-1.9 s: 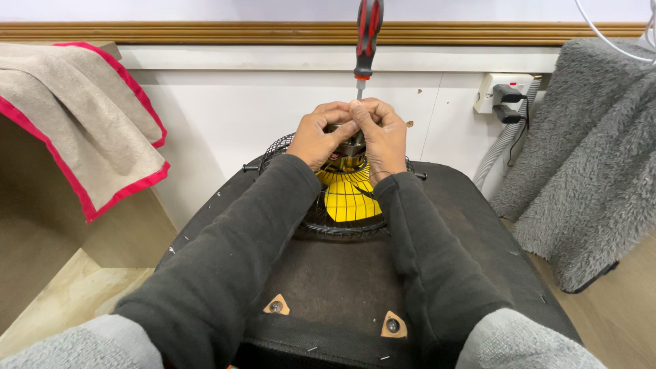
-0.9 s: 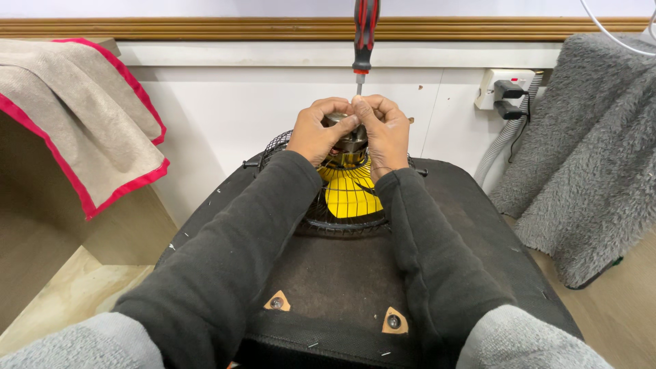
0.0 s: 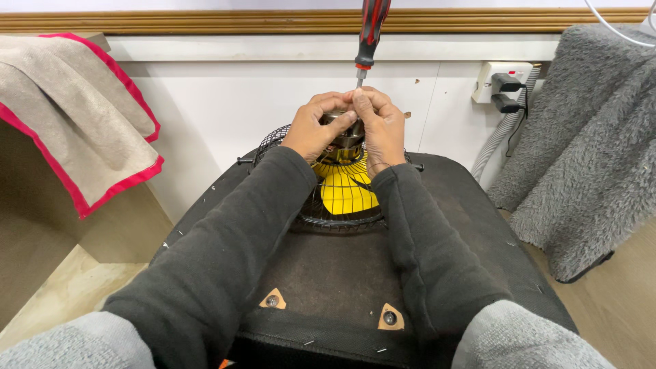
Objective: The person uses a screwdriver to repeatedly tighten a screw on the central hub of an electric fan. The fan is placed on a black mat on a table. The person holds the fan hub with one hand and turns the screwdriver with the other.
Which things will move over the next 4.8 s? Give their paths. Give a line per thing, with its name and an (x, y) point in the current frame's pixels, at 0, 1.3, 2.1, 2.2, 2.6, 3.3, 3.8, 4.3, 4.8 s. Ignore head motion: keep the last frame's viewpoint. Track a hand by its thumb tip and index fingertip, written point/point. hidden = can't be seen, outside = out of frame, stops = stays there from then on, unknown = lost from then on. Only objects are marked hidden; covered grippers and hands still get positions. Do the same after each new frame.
red and black screwdriver: (365, 57) (355, 58) (353, 56) (353, 57) (349, 57) (353, 58) (360, 58) stops

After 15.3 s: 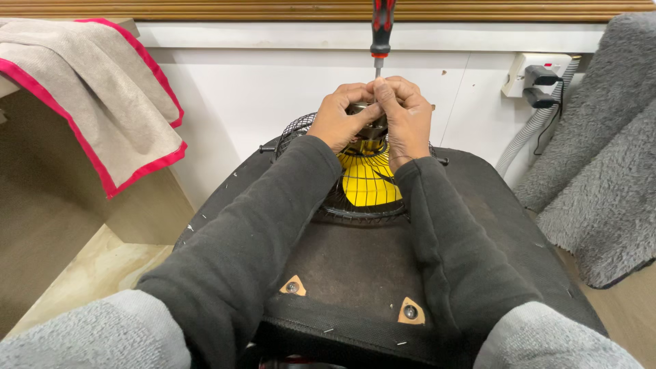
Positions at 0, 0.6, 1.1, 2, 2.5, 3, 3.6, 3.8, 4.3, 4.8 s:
red and black screwdriver: (380, 46) (385, 46) (385, 44) (381, 46) (382, 46) (381, 46) (384, 45) (385, 45) (385, 44) (397, 46)

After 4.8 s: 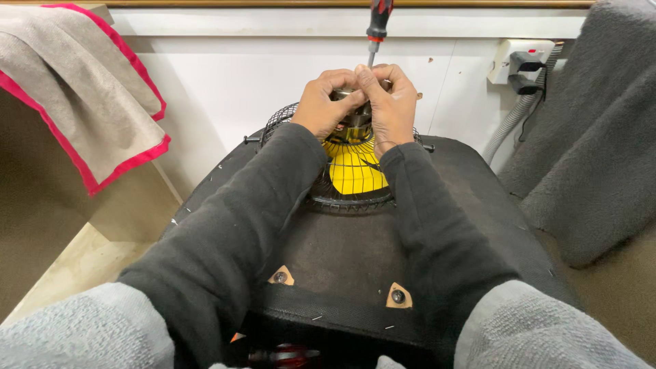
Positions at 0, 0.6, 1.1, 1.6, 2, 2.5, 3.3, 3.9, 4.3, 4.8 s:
red and black screwdriver: (377, 31) (374, 30) (375, 30) (355, 32) (354, 32) (359, 34) (365, 41) (365, 31) (362, 28) (364, 33)
right hand: (363, 67)/(366, 77) (361, 69)/(358, 74) (364, 70)/(357, 73) (356, 71)/(357, 69) (359, 72)/(353, 76) (364, 72)/(355, 74) (364, 65)/(362, 73) (360, 69)/(359, 69) (360, 71)/(355, 72) (360, 72)/(353, 76)

